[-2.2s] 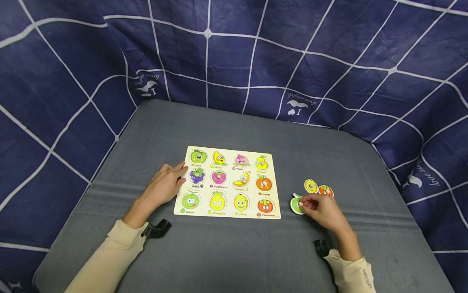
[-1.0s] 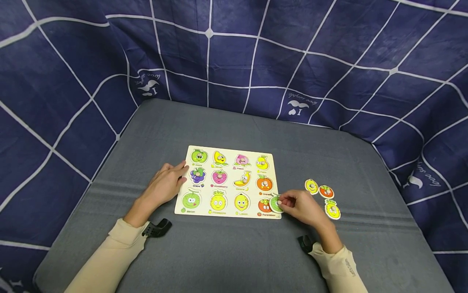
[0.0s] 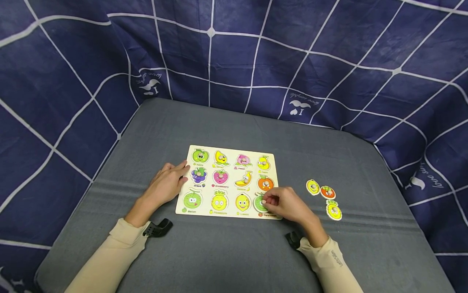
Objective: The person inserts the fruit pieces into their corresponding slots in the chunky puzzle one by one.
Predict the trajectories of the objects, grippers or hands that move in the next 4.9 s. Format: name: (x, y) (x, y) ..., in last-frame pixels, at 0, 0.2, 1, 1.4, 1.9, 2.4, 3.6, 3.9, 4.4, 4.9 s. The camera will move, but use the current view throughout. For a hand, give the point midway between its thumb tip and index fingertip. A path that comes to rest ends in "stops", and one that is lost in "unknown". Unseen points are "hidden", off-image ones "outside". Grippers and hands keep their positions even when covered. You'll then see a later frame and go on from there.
green melon puzzle piece: (261, 203) (258, 203) (245, 202) (236, 201) (225, 200) (216, 200) (197, 201) (194, 200) stops
right hand: (262, 207) (259, 206) (246, 205) (237, 203) (224, 203) (215, 203) (195, 204) (193, 202) stops

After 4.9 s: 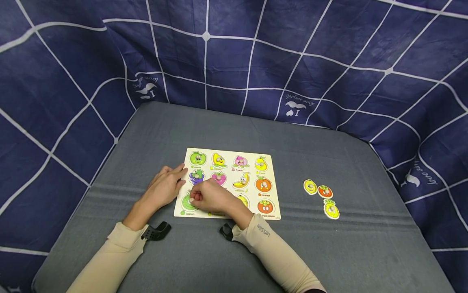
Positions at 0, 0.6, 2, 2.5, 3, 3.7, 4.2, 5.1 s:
right hand: (187, 204) (195, 199) (230, 190) (243, 189) (255, 189) (276, 192) (291, 194) (320, 202)

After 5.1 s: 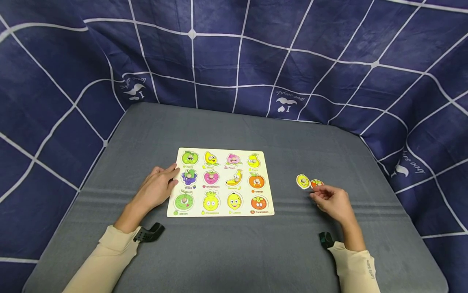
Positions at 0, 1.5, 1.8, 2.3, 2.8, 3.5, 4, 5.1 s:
yellow pineapple puzzle piece: hidden hidden (323, 202) (320, 201) (314, 199) (300, 195) (290, 194) (276, 193)

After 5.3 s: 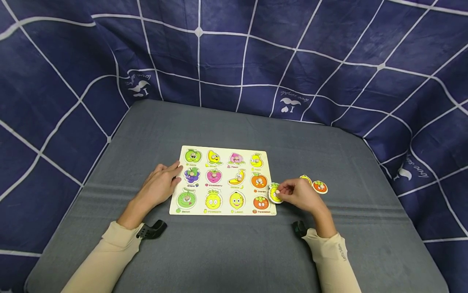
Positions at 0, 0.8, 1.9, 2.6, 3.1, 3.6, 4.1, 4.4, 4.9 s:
yellow pineapple puzzle piece: (276, 194) (263, 193) (247, 194) (239, 195) (231, 197) (220, 199) (214, 199) stops
right hand: (277, 197) (263, 197) (247, 197) (239, 198) (230, 200) (219, 201) (212, 202) stops

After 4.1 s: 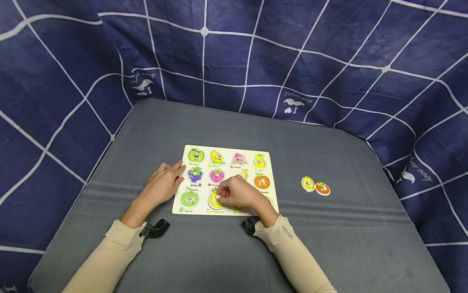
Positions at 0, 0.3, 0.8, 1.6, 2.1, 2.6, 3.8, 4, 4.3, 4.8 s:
right hand: (215, 202) (214, 202) (214, 202) (223, 198) (235, 195) (250, 191) (287, 180) (292, 179) (297, 179) (308, 181)

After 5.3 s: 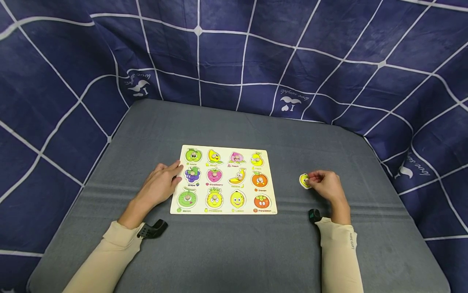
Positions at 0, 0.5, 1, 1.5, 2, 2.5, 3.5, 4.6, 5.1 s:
yellow lemon puzzle piece: (306, 181) (305, 181) (305, 180) (301, 180) (295, 182) (289, 183) (277, 190) (259, 195) (249, 197)
right hand: (310, 181) (308, 182) (307, 183) (303, 183) (298, 184) (292, 185) (278, 193) (260, 198) (249, 201)

